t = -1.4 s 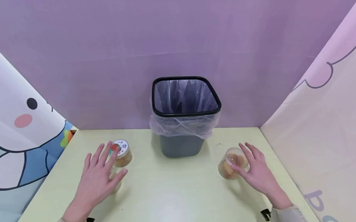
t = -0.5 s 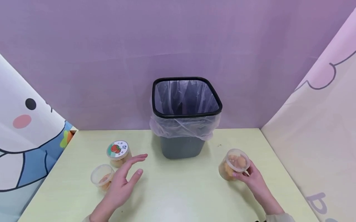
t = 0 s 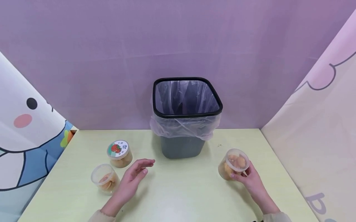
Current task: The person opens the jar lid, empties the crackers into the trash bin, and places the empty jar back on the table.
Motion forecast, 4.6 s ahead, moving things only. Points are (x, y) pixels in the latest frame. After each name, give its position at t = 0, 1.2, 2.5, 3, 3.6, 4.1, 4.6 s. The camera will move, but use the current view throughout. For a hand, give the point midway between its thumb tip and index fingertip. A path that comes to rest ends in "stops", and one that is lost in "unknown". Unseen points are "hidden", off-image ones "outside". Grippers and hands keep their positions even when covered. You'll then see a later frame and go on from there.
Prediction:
clear plastic jar of crackers: (232, 166) (202, 181) (183, 185) stops
clear round jar lid: (237, 160) (205, 173) (183, 180) stops
left hand: (148, 165) (159, 170) (181, 179) (181, 180) stops
right hand: (234, 165) (204, 178) (182, 185) stops

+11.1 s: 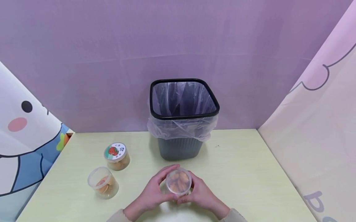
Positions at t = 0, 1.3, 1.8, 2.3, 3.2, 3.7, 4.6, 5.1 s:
left hand: (177, 181) (175, 182) (169, 176) (177, 179) (178, 180) (178, 181) (178, 181) (177, 175)

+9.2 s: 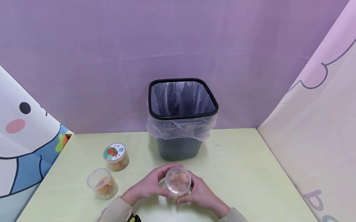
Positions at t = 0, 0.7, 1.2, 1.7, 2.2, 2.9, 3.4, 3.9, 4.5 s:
clear round jar lid: (178, 181) (178, 181) (178, 181) (178, 181) (178, 180) (179, 180) (178, 179) (173, 174) (159, 164)
left hand: (176, 180) (177, 180) (177, 181) (177, 180) (177, 180) (178, 181) (177, 180) (172, 174) (158, 163)

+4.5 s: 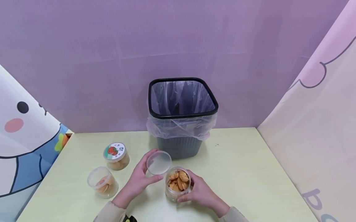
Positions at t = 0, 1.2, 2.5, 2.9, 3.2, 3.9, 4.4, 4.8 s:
clear round jar lid: (159, 163) (155, 167) stops
left hand: (158, 162) (154, 165) (149, 135) (152, 122) (156, 117) (156, 104) stops

